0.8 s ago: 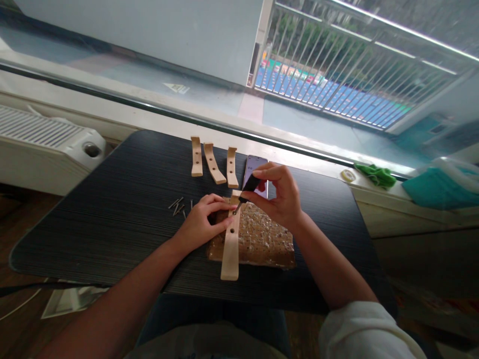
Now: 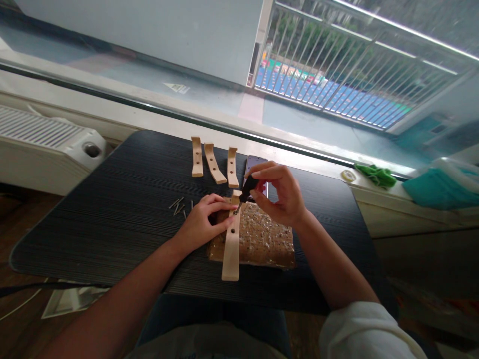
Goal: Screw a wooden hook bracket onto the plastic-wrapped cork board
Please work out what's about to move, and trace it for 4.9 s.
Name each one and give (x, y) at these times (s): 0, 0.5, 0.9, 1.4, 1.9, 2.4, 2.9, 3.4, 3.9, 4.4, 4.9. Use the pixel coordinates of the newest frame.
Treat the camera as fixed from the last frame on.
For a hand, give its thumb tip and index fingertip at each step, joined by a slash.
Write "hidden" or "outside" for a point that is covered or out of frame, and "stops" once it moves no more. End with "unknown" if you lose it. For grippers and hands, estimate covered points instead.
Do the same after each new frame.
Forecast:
right hand: (252, 193)/(252, 179) (254, 191)/(243, 177) (253, 192)/(244, 177) (248, 195)/(247, 177) (246, 196)/(250, 176) (247, 194)/(252, 177) (250, 195)/(252, 178) (248, 196)/(255, 179) (246, 196)/(256, 182) (243, 196)/(254, 181) (241, 198)/(254, 182)

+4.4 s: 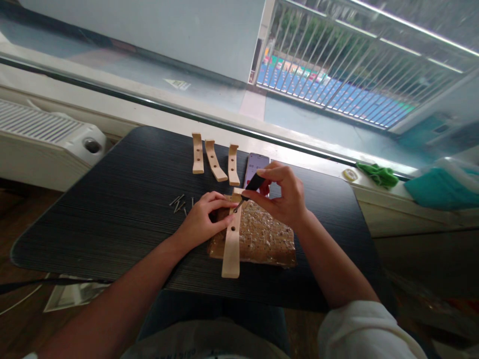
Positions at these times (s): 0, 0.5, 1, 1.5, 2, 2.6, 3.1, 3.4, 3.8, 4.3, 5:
right hand: (245, 193)/(257, 179) (243, 196)/(256, 179) (257, 192)/(254, 182) (260, 192)/(246, 180) (259, 190)/(247, 177) (253, 195)/(249, 177) (249, 194)/(252, 175) (249, 195)/(256, 176) (246, 194)/(259, 178) (249, 193)/(256, 178) (262, 190)/(251, 179)

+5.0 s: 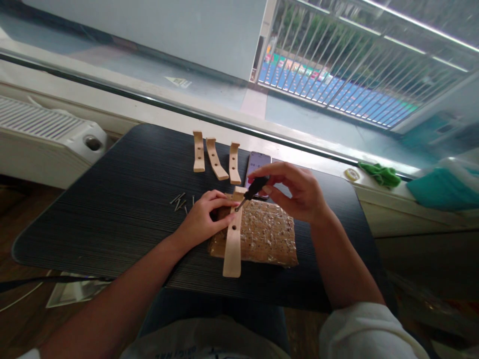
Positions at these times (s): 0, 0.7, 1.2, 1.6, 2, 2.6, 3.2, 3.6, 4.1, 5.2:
right hand: (264, 189)/(253, 177) (262, 187)/(254, 175) (258, 189)/(255, 174) (256, 188)/(258, 174) (253, 188)/(261, 175) (251, 188)/(267, 178) (250, 188)/(263, 175) (262, 191)/(260, 175) (263, 188)/(255, 177) (255, 189)/(258, 174)

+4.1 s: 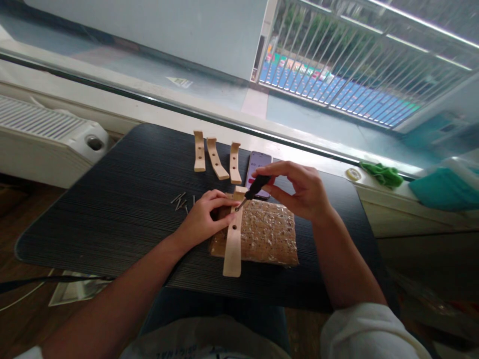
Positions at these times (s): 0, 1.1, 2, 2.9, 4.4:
right hand: (264, 187)/(255, 176) (255, 188)/(259, 174) (253, 186)/(265, 177) (264, 186)/(264, 174) (256, 189)/(257, 174)

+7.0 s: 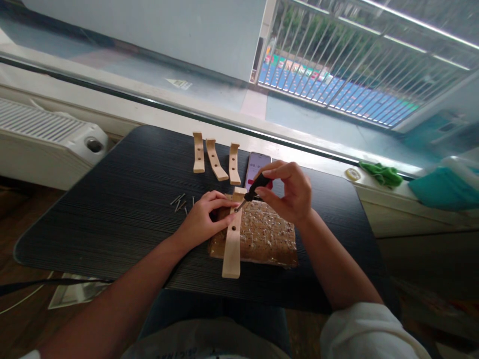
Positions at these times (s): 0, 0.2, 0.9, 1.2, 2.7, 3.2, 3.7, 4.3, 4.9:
right hand: (255, 190)/(265, 181) (261, 190)/(265, 181) (263, 192)/(259, 180) (263, 192)/(260, 181) (251, 195)/(258, 182) (248, 196)/(261, 183) (248, 195)/(263, 185) (255, 194)/(256, 182) (265, 190)/(256, 179)

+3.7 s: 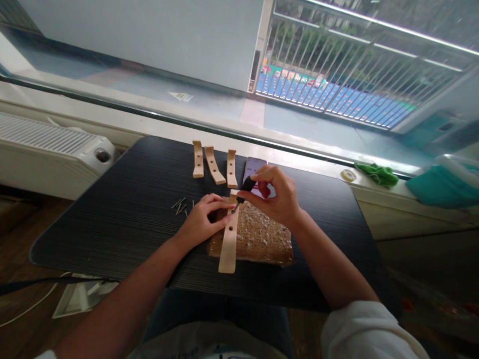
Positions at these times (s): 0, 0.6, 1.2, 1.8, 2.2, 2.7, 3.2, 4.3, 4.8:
right hand: (239, 194)/(252, 185) (246, 193)/(245, 182) (255, 190)/(245, 179) (251, 191)/(245, 181) (248, 192)/(247, 181) (245, 194)/(250, 183) (241, 195)/(254, 185) (253, 193)/(249, 180) (250, 194)/(251, 182)

